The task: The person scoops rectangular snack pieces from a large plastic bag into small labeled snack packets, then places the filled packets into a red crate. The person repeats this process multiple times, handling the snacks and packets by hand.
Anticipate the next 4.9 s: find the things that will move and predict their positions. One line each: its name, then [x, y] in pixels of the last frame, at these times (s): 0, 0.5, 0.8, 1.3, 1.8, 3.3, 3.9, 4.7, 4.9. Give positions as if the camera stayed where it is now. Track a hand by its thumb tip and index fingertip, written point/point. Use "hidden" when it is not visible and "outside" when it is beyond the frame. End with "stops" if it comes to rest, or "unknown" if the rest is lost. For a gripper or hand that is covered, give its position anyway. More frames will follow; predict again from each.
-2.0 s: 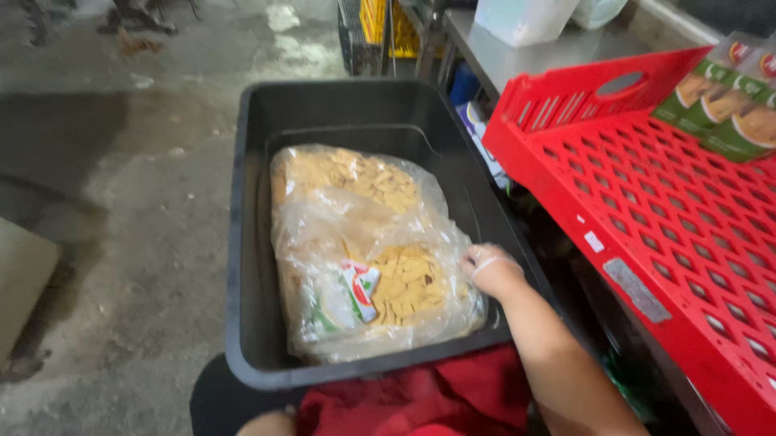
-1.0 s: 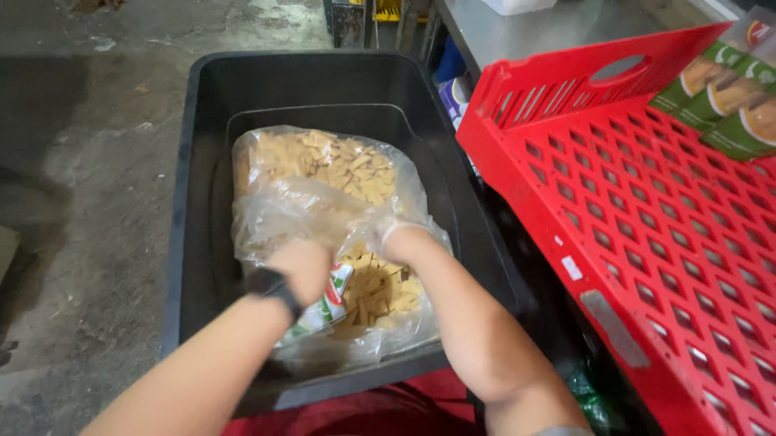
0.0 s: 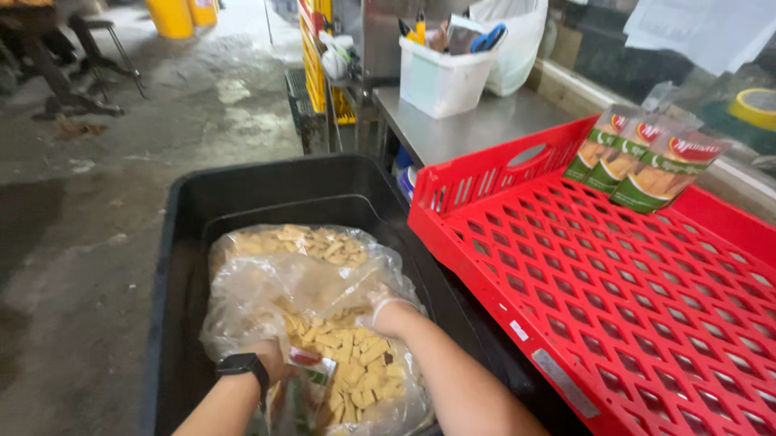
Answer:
green and clear snack packet: [303, 381] [276, 369] [259, 378] [247, 315] [256, 320] [294, 301] [296, 295] [293, 319] [297, 318]
left hand: [288, 370]/[274, 352] [282, 340]/[276, 292] [275, 347]/[268, 295] [267, 324]/[266, 287] [299, 334]/[291, 311] [252, 305]/[254, 304] [252, 306]/[260, 310] [283, 353]/[286, 279] [281, 351]/[282, 281]
right hand: [359, 322]/[368, 293] [293, 346]/[266, 328] [278, 368]/[252, 337] [280, 373]/[281, 360] [305, 305]/[296, 313] [330, 285]/[321, 285] [331, 289]/[324, 288] [326, 308]/[323, 304] [330, 306]/[328, 308]

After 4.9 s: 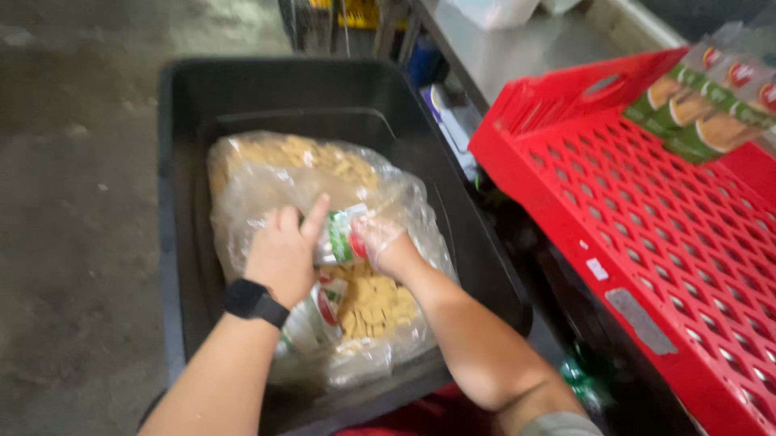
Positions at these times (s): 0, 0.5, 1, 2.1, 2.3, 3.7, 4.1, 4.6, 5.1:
green and clear snack packet: [330, 237] [281, 192] [287, 193] stops
left hand: [314, 269]/[323, 196] [293, 236]/[240, 155] [298, 241]/[249, 157] [295, 245]/[249, 160] [296, 246]/[250, 160] [299, 240]/[245, 155] stops
right hand: [358, 228]/[354, 231] [387, 290]/[382, 275] [397, 311]/[397, 303] [405, 324]/[403, 319] [406, 323]/[403, 317] [365, 272]/[352, 268] [377, 226]/[370, 221] [367, 278]/[355, 275] [341, 266]/[331, 246]

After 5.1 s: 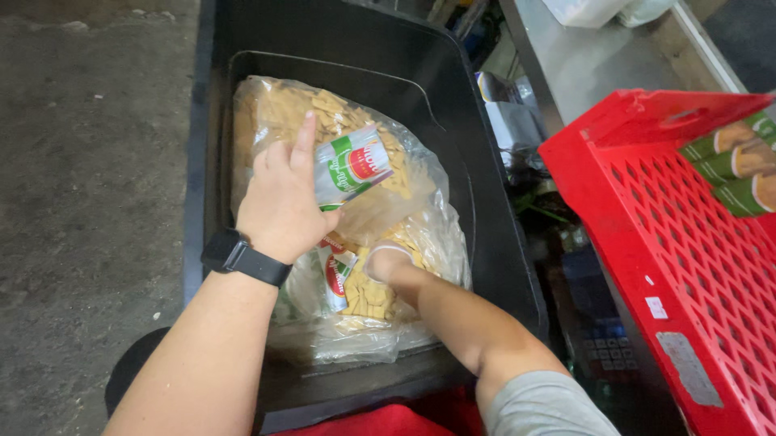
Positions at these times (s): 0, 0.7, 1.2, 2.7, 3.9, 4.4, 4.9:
green and clear snack packet: [339, 170] [340, 172] [340, 176] [369, 216] [366, 209] [370, 202] [366, 198]
handful of rectangular snack pieces: hidden [381, 262] [366, 264] [372, 219] [370, 220] [372, 214] [370, 208]
left hand: [336, 218]/[304, 111] [336, 221]/[304, 113] [336, 225]/[307, 118] [307, 182]/[311, 148] [337, 193]/[361, 198] [337, 189]/[368, 194] [337, 188]/[369, 186]
right hand: [356, 245]/[349, 222] [377, 265]/[383, 250] [365, 276]/[355, 248] [403, 219]/[403, 206] [409, 233]/[397, 205] [413, 227]/[408, 216] [446, 206]/[436, 198]

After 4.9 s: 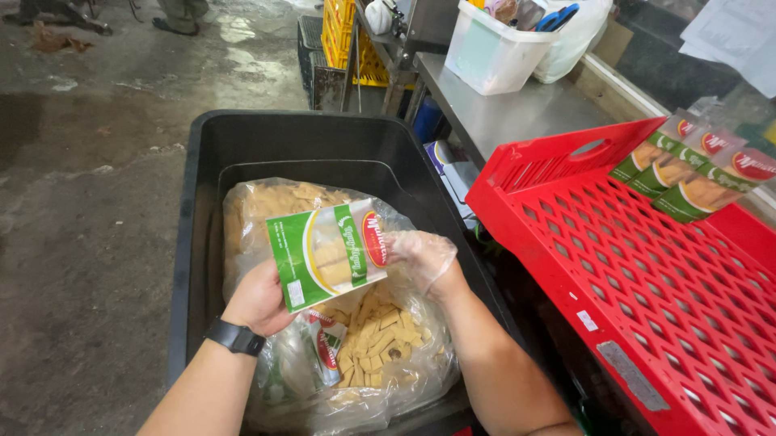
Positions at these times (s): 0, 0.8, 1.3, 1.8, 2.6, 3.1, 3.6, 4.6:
green and clear snack packet: [327, 253] [335, 257] [292, 226] [295, 223] [299, 235] [318, 263] [344, 275] [343, 276]
handful of rectangular snack pieces: [332, 262] [341, 261] [303, 238] [306, 236] [309, 247] [321, 276] hidden hidden
handful of rectangular snack pieces: hidden hidden hidden hidden hidden [398, 257] [361, 258] [349, 262]
left hand: [299, 249]/[329, 243] [312, 251]/[336, 244] [266, 226]/[296, 213] [268, 228]/[298, 215] [271, 235]/[301, 225] [289, 257]/[319, 254] [313, 269]/[336, 266] [314, 262]/[341, 262]
right hand: [399, 247]/[391, 243] [375, 266]/[370, 257] [382, 325]/[366, 323] [378, 314]/[377, 306] [373, 331]/[379, 317] [417, 248]/[409, 244] [394, 246]/[386, 244] [382, 265]/[378, 255]

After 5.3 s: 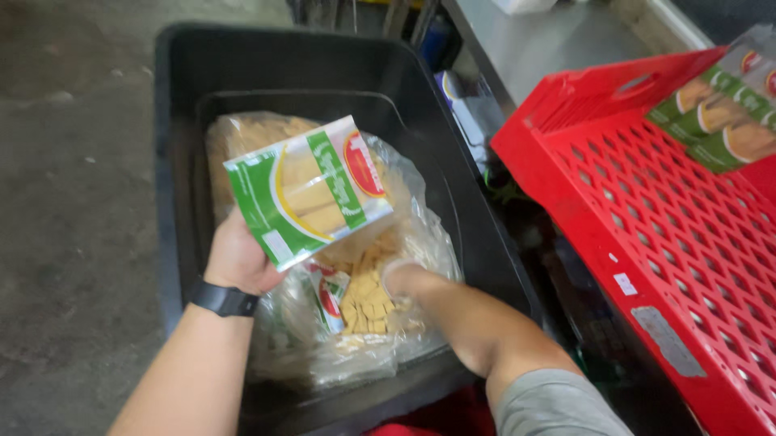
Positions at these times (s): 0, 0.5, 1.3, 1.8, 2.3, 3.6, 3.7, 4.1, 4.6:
green and clear snack packet: [310, 191] [317, 187] [327, 212] [327, 211] [334, 213] outside [769, 135] stops
rectangular snack piece: hidden [394, 182] [352, 205] hidden hidden hidden hidden hidden hidden
left hand: [258, 180]/[301, 170] [270, 189]/[305, 177] [300, 200]/[329, 198] [321, 228]/[328, 205] [324, 223]/[330, 207] [302, 214]/[305, 200] [300, 211]/[302, 198] [308, 238]/[296, 195] [300, 228]/[303, 216]
right hand: [389, 278]/[384, 274] [409, 195]/[396, 182] [379, 200]/[369, 193] [376, 202]/[368, 190] [376, 193]/[363, 189] outside outside [717, 186]/[718, 174] unknown

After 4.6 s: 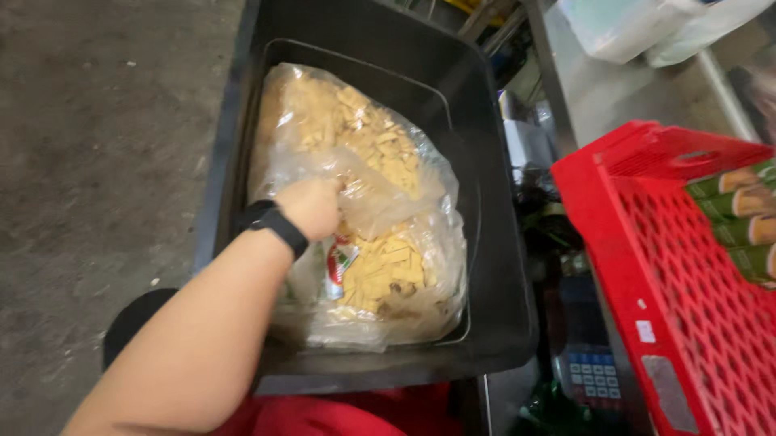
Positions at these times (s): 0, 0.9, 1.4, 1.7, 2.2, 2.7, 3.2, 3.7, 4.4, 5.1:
green and clear snack packet: [325, 269] [325, 269] [339, 268] [337, 271] [363, 287] [388, 261] [397, 231] [426, 232] stops
left hand: [333, 210]/[338, 199] [328, 269]/[323, 259] [322, 266]/[317, 248] [311, 271]/[326, 263] [353, 258]/[341, 247] [370, 213]/[359, 225] [415, 261]/[403, 255] [371, 205]/[351, 209] [362, 194]/[354, 194] [385, 230]/[361, 154]

